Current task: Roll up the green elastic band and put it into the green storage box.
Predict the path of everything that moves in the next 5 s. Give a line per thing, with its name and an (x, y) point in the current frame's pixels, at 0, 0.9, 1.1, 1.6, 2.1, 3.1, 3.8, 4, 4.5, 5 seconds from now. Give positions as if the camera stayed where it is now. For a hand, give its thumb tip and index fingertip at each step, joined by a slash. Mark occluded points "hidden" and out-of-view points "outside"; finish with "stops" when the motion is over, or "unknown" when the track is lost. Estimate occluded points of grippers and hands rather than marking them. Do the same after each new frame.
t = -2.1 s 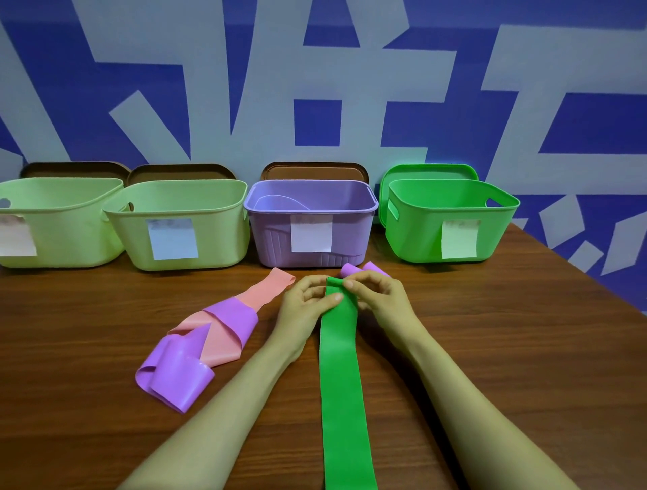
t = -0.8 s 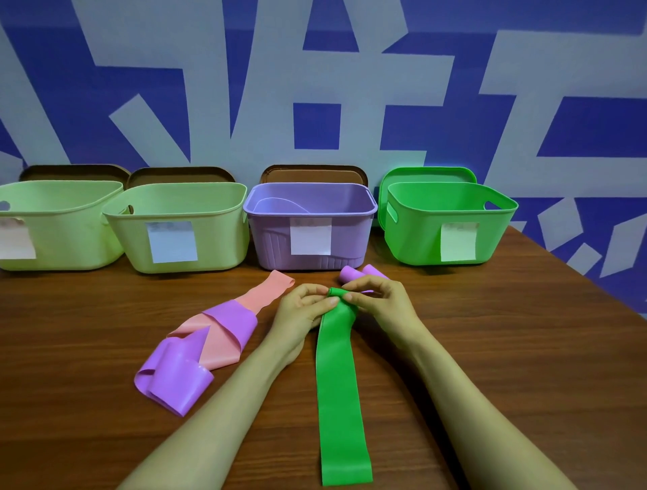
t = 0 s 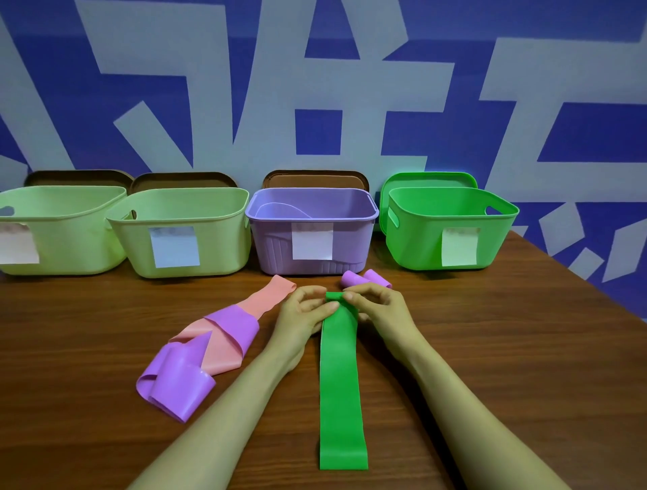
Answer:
green elastic band: (340, 374) (339, 364) (343, 359) (340, 353) (343, 343) (341, 329) (338, 323) (339, 321) (340, 312) (339, 313)
left hand: (337, 304)/(330, 290) (334, 303)/(330, 292) (337, 306)/(331, 296) (333, 307)/(328, 297) (337, 298)/(335, 296) (336, 300)/(331, 294) (332, 303)/(327, 291) (333, 304)/(328, 289) (329, 293)/(328, 290) (331, 304)/(330, 290)

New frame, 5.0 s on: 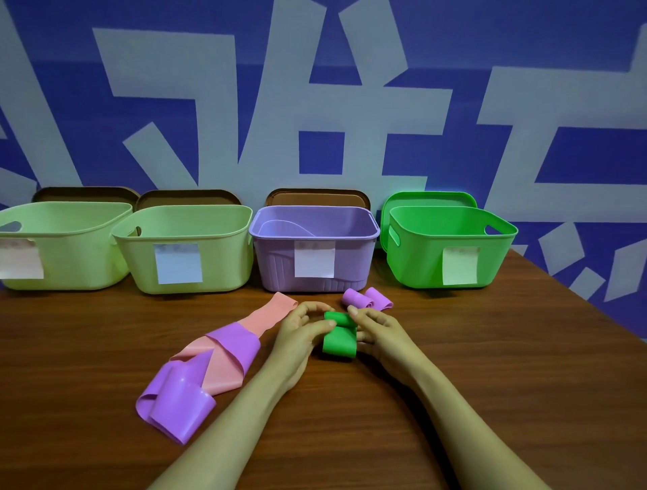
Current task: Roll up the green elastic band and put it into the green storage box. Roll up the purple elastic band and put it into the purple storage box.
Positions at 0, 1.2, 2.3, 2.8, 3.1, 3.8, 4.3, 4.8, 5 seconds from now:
green elastic band: (341, 332) (338, 322) (428, 192) (436, 200) (432, 241) (429, 255) stops
left hand: (333, 324)/(332, 309) (332, 322)/(333, 309) (422, 205)/(421, 197) (423, 206)/(428, 206) (411, 233)/(408, 240) (414, 244)/(412, 250) (415, 184)/(418, 186) (358, 251)/(368, 248) (362, 302)/(347, 284)
right hand: (348, 310)/(344, 321) (347, 316)/(343, 315) (431, 191)/(436, 186) (434, 203)/(443, 196) (427, 243)/(435, 237) (426, 257)/(430, 255) (435, 181)/(436, 182) (392, 231)/(388, 233) (373, 298)/(375, 285)

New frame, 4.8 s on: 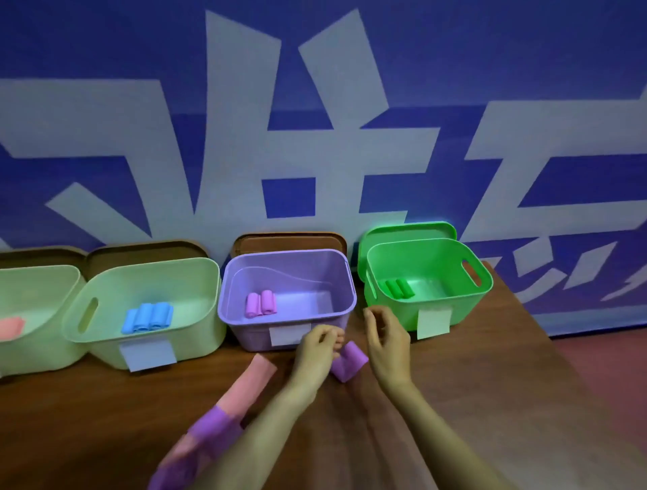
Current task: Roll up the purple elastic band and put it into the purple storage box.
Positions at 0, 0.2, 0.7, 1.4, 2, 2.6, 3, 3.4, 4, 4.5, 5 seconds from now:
purple elastic band: (349, 362) (340, 359) (336, 385) (337, 481) (307, 452) (301, 405) (327, 418) (323, 419) (322, 410) (341, 431) (334, 440)
left hand: (333, 334)/(344, 336) (339, 370)/(324, 343) (348, 386)/(331, 350) (316, 414)/(331, 418) (287, 388)/(293, 393) (259, 391)/(268, 373) (282, 394)/(291, 388) (274, 410)/(266, 382) (272, 436)/(273, 404) (341, 460)/(326, 392) (322, 378)/(315, 343)
right hand: (367, 314)/(363, 316) (350, 357)/(351, 339) (340, 368)/(339, 366) (344, 397)/(339, 400) (328, 401)/(320, 396) (336, 392)/(329, 401) (347, 386)/(351, 395) (361, 375)/(361, 376) (395, 358)/(389, 342) (343, 386)/(334, 372) (339, 392)/(331, 379)

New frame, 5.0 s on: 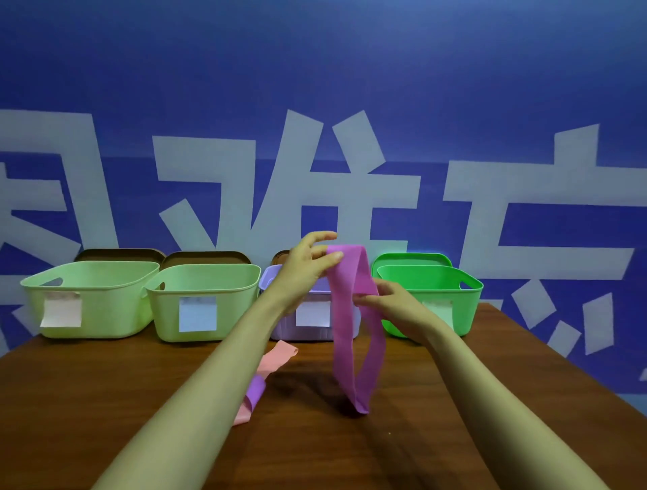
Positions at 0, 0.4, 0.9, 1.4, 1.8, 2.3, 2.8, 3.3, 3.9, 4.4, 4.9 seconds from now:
purple elastic band: (349, 323) (326, 308) (347, 342) (337, 330) (335, 316) (335, 390) (323, 433) (325, 424) (351, 385) (349, 486) (343, 482)
left hand: (341, 254)/(337, 236) (354, 238)/(356, 235) (373, 282)/(363, 254) (350, 308)/(357, 304) (349, 346)/(344, 331) (351, 418)/(360, 415) (320, 374)/(307, 360) (338, 376)/(332, 364) (349, 391)/(351, 388) (325, 423)/(303, 400) (323, 371)/(327, 368)
right hand: (353, 301)/(347, 293) (361, 245)/(357, 244) (357, 238)/(350, 235) (360, 251)/(354, 248) (358, 250)/(355, 248) (347, 293)/(346, 287) (334, 353)/(334, 342) (334, 337)/(337, 331) (353, 293)/(361, 288) (333, 373)/(340, 366) (334, 374)/(334, 369)

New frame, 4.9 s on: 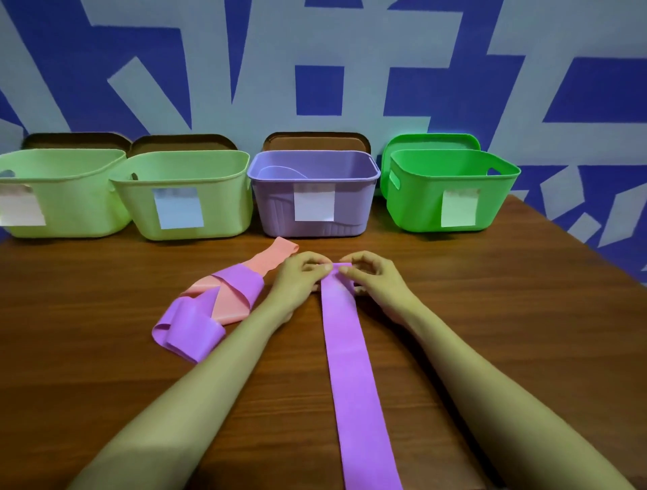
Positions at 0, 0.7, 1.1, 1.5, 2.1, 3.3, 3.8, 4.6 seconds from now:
purple elastic band: (350, 369) (352, 358) (350, 355) (349, 355) (349, 353) (352, 347) (350, 343) (351, 332)
left hand: (327, 267)/(332, 265) (339, 257)/(342, 260) (336, 257)/(337, 258) (336, 267)/(339, 257) (334, 265)/(331, 257) (341, 272)/(334, 254) (345, 270)/(336, 262) (346, 276)/(338, 264)
right hand: (339, 271)/(340, 266) (355, 264)/(346, 262) (351, 256)/(345, 263) (349, 267)/(349, 262) (347, 259)/(344, 261) (346, 268)/(344, 266) (350, 274)/(350, 266) (351, 263)/(347, 263)

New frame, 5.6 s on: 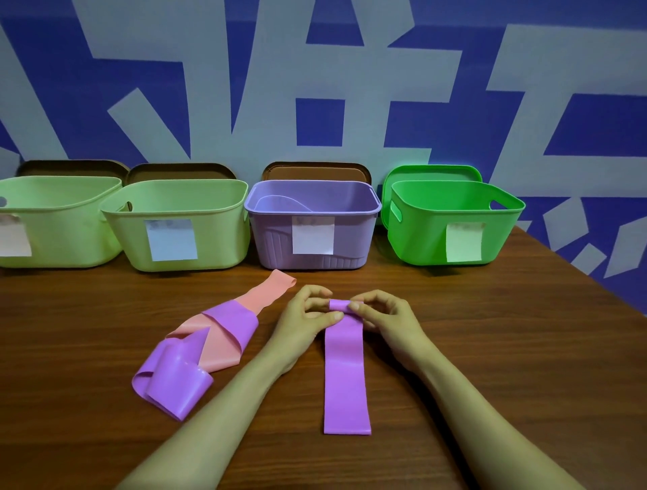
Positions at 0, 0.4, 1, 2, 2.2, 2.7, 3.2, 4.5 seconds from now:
purple elastic band: (345, 364) (347, 356) (347, 347) (347, 332) (347, 330) (343, 326) (345, 315) (344, 305)
right hand: (349, 306)/(348, 306) (348, 318)/(352, 304) (349, 307)/(350, 303) (350, 306)/(348, 299) (349, 310)/(350, 299) (349, 299)/(350, 291) stops

